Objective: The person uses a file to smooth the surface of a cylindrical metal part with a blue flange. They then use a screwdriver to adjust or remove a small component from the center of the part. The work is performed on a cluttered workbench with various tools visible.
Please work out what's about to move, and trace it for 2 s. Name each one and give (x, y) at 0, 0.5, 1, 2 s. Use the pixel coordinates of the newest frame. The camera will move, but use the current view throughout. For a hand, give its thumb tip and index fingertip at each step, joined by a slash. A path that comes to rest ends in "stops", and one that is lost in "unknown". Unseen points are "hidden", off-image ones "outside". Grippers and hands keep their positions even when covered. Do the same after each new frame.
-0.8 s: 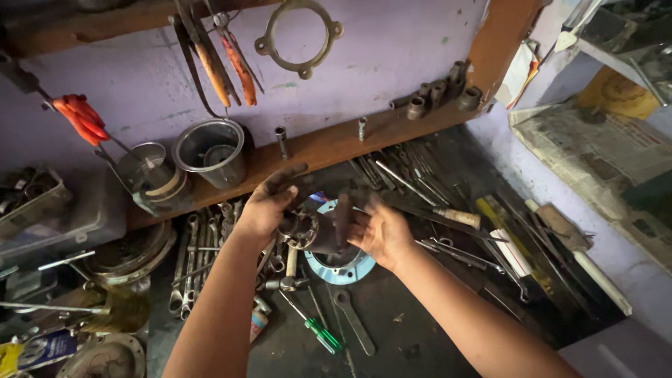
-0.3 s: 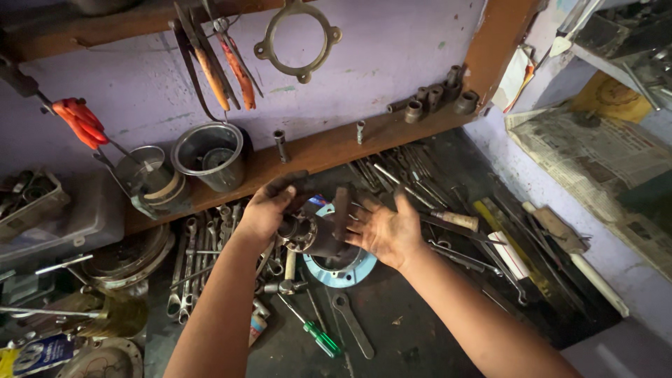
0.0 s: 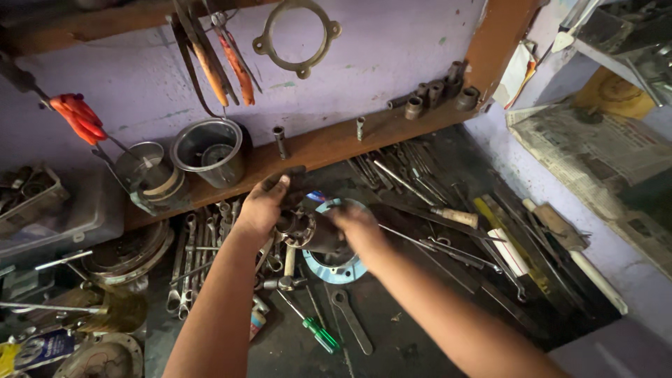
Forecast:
left hand: (287, 179)/(298, 173) (315, 214)/(304, 210) (300, 196)/(286, 199) (312, 226)/(314, 206)
right hand: (332, 217)/(336, 207) (327, 258)/(321, 219) (336, 249)/(329, 214) (324, 248)/(328, 217)

